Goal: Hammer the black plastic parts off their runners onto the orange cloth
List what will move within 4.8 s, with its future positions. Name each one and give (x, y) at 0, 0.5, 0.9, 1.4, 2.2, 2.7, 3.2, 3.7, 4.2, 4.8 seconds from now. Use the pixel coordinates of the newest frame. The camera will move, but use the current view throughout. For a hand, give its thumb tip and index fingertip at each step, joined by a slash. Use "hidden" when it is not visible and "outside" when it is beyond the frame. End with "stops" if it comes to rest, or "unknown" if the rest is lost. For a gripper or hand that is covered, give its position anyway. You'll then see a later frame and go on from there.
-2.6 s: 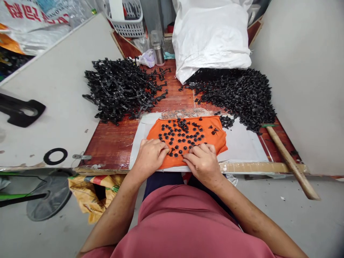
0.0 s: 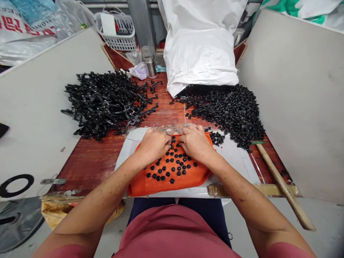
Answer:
left hand: (168, 143)/(167, 147) (172, 147)/(170, 150) (178, 136)/(176, 139) (181, 139)/(178, 144) (181, 143)/(180, 146) (180, 149)/(178, 151) (178, 146)/(179, 143) (163, 137)/(165, 139) (169, 139)/(169, 142) (161, 129)/(163, 129)
right hand: (180, 141)/(180, 145) (188, 136)/(185, 138) (192, 134)/(189, 135) (187, 140)/(187, 144) (191, 142)/(190, 145) (196, 144)/(192, 145) (195, 147)/(193, 149) (186, 147)/(185, 149) (188, 137)/(185, 137) (184, 132)/(184, 135)

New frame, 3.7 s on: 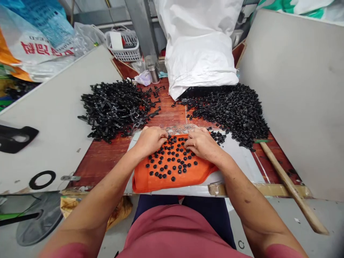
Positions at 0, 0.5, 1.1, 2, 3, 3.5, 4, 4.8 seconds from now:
left hand: (165, 138)/(167, 140) (171, 140)/(170, 143) (163, 130)/(165, 130) (166, 136)/(166, 140) (158, 135)/(159, 136) (162, 137)/(161, 140) (149, 135)/(150, 137) (150, 137)/(152, 139)
right hand: (187, 146)/(186, 149) (189, 137)/(186, 137) (185, 132)/(185, 135) (191, 129)/(189, 130) (172, 145)/(172, 146) (175, 133)/(174, 136) (177, 128)/(176, 131) (193, 135)/(192, 136)

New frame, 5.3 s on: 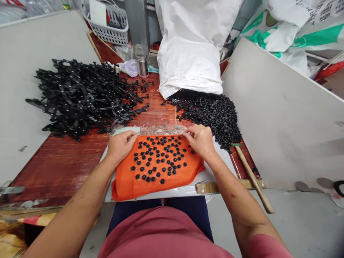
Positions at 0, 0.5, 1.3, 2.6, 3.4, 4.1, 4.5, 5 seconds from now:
right hand: (185, 132)/(185, 135) (187, 138)/(186, 141) (194, 142)/(191, 143) (192, 142)/(186, 142) (193, 156)/(186, 155) (192, 157)/(191, 161) (196, 162)/(185, 159) (199, 118)/(195, 114)

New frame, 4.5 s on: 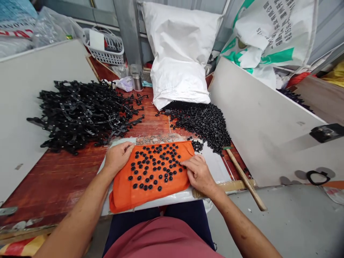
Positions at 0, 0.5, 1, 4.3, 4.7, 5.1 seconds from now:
wooden-handled hammer with green head: (244, 177) (244, 177) hidden (192, 178) (188, 181) (173, 185)
left hand: (133, 146)/(134, 148) (133, 145)/(134, 149) (133, 145)/(134, 147) (127, 189)/(126, 200) (130, 191)/(122, 207) (130, 191)/(119, 208)
right hand: (190, 167)/(180, 164) (191, 126)/(187, 122) (209, 122)/(205, 124) (194, 195)/(190, 187) (192, 196)/(188, 189) (180, 194)/(173, 181)

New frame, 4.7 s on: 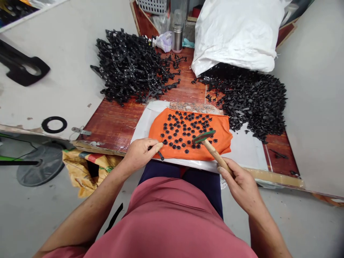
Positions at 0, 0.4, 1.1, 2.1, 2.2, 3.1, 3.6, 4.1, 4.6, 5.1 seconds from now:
wooden-handled hammer with green head: (216, 156) (201, 154) (187, 151) (190, 147) (188, 153) (206, 151) (202, 152) (202, 152) (190, 146) (187, 146)
black plastic runner strip: (159, 152) (159, 153) (160, 151) (161, 151) (161, 152) (156, 131) stops
left hand: (162, 145)/(155, 155) (163, 145)/(153, 155) (162, 145)/(155, 156) (162, 145)/(151, 154) (163, 145)/(152, 154) (158, 132)/(159, 135) (159, 133)/(159, 135) stops
right hand: (220, 168)/(215, 162) (208, 163)/(202, 150) (196, 162)/(188, 145) (197, 160)/(187, 141) (196, 162)/(186, 143) (211, 162)/(206, 146) (208, 162)/(203, 146) (208, 162)/(202, 146) (194, 153)/(187, 136) (192, 154)/(184, 136)

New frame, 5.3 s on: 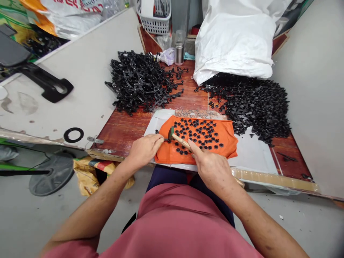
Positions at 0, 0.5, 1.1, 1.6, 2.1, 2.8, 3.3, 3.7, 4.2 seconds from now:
wooden-handled hammer with green head: (195, 150) (194, 149) (192, 150) (190, 152) (203, 152) (209, 160) (208, 161) (204, 160) (203, 160)
black plastic runner strip: (162, 139) (155, 154) (150, 145) (175, 159) (169, 162) (173, 157) stops
left hand: (160, 139)/(162, 138) (160, 152)/(159, 152) (150, 141)/(149, 140) (172, 163)/(170, 148) (169, 156)/(172, 150) (171, 144)/(172, 146) stops
right hand: (199, 156)/(189, 140) (197, 155)/(186, 139) (191, 161)/(190, 162) (189, 164)/(196, 172) (199, 166)/(195, 160) (210, 172)/(205, 164) (208, 172)/(203, 166) (209, 170)/(203, 160) (207, 169)/(202, 159)

